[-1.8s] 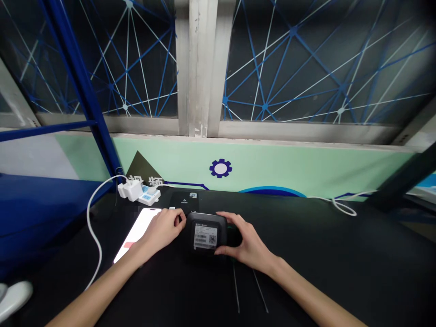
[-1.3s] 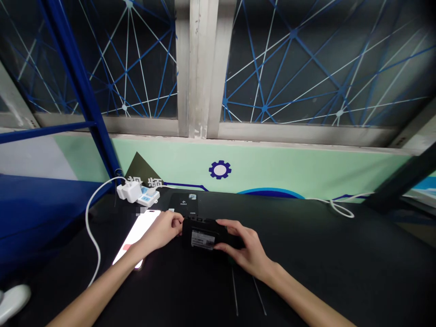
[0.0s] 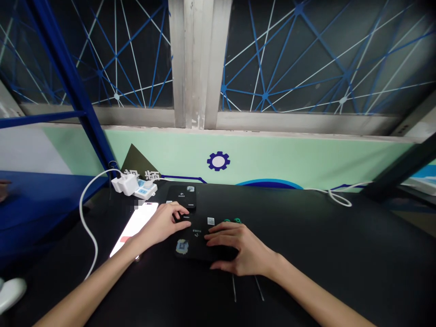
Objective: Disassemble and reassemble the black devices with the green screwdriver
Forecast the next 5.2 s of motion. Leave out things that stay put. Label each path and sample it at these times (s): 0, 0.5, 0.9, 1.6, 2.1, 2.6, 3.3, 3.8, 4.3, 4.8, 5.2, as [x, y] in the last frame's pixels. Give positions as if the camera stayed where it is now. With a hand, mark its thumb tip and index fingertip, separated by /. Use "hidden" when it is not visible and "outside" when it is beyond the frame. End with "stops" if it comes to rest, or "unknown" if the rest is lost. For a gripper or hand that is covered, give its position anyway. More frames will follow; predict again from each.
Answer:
black set-top box: [198, 238] [198, 237] [198, 240] [202, 237] [205, 230] [208, 228] [211, 214] [211, 209] [212, 203] [213, 201] [216, 200]
black set-top box: [181, 196] [181, 196] [181, 196] [181, 196] [181, 196] [181, 196] [181, 196] [181, 196] [181, 196] [183, 201] [183, 206]
green and black screwdriver: [233, 280] [233, 280] [234, 255] [240, 258] [237, 255] [237, 263] stops
left hand: [191, 222]/[189, 215] [196, 228]/[190, 215] [195, 232]/[195, 211] [199, 230]/[178, 224] [200, 220]/[180, 227] [179, 209]/[191, 198] [178, 214]/[190, 205] [181, 217]/[190, 206] [184, 216]/[191, 208] [184, 216]/[189, 205] [185, 212]/[189, 205]
right hand: [211, 271]/[205, 249] [223, 224]/[226, 215] [228, 228]/[231, 225] [228, 226]/[235, 227] [231, 219]/[238, 225] [211, 246]/[211, 229] [218, 229]/[212, 222] [215, 227]/[213, 213] [216, 228]/[213, 213] [217, 226]/[214, 210] [218, 223]/[214, 210]

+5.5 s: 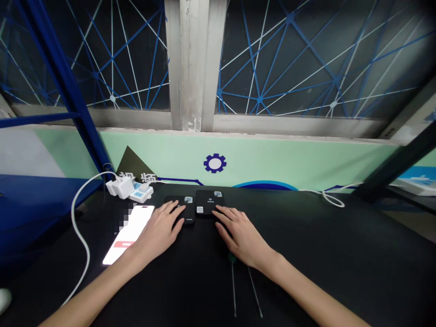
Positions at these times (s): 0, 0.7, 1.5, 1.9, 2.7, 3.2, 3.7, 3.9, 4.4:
black set-top box: [180, 209] [183, 223] [190, 235] [192, 236] [200, 242] [201, 236] [198, 230] [198, 237] [196, 243]
left hand: [182, 217]/[185, 206] [182, 215]/[185, 210] [193, 228]/[184, 212] [193, 236]/[183, 216] [186, 213]/[190, 215] [183, 205]/[186, 212] [183, 210]/[185, 220] [186, 211]/[186, 224] [186, 214]/[189, 221]
right hand: [218, 224]/[211, 212] [220, 221]/[213, 211] [225, 224]/[215, 211] [220, 225]/[211, 213] [208, 263]/[205, 214] [214, 236]/[208, 214] [216, 238]/[209, 225] [218, 244]/[206, 236] [207, 275]/[202, 262]

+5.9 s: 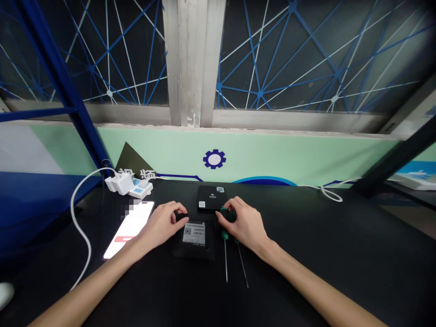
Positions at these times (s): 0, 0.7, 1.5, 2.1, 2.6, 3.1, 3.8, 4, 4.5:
green and black screwdriver: [225, 237] [231, 204] [223, 202] [215, 202] [216, 202] [216, 206] stops
right hand: [219, 211]/[227, 212] [244, 191]/[248, 188] [228, 199]/[235, 179] [213, 205]/[209, 203] [217, 204]/[207, 203] [209, 213]/[216, 218] [212, 211]/[208, 215] [211, 211]/[207, 216] [208, 214]/[216, 218]

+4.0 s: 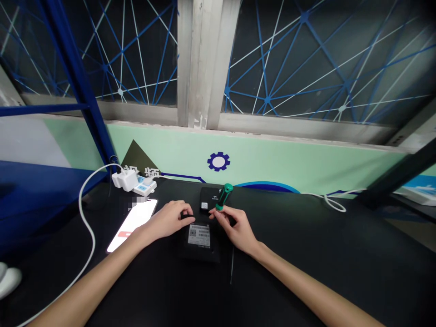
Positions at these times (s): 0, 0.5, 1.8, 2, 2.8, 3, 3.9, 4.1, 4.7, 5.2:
right hand: [215, 212]/[210, 217] [211, 215]/[219, 220] [212, 214]/[214, 220] [212, 213]/[213, 220] [213, 213]/[216, 220] [213, 213]/[215, 221] [214, 214]/[217, 219] [214, 213]/[215, 220] [212, 216]/[217, 221] [214, 214]/[213, 219]

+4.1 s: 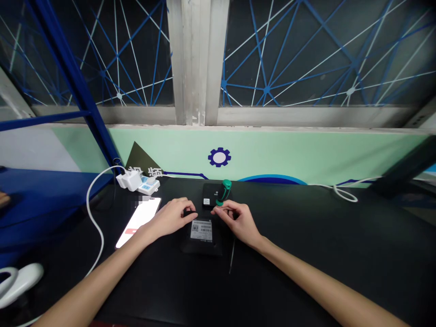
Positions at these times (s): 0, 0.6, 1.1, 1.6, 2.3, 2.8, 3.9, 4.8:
green and black screwdriver: [220, 201] [219, 202] [220, 202] [220, 203] [221, 200] [228, 197] [237, 212] [229, 214]
right hand: [214, 208]/[216, 215] [212, 211]/[218, 216] [214, 209]/[214, 214] [212, 210]/[220, 214] [216, 208]/[213, 212] [222, 204]/[218, 207] [228, 202]/[217, 209] [218, 208]/[216, 216]

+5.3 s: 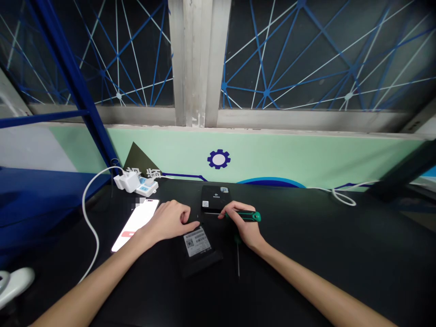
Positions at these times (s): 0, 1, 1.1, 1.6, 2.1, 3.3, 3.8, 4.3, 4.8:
green and black screwdriver: [236, 215] [243, 218] [243, 218] [226, 202] [221, 208] stops
left hand: [197, 222]/[181, 225] [192, 220]/[192, 218] stops
right hand: [224, 205]/[222, 217] [236, 205]/[236, 223] [236, 205]/[237, 222] [217, 209]/[220, 204] [212, 216]/[225, 217] [215, 214]/[216, 221] [212, 217]/[221, 222] [213, 216]/[219, 222] [213, 215]/[215, 221]

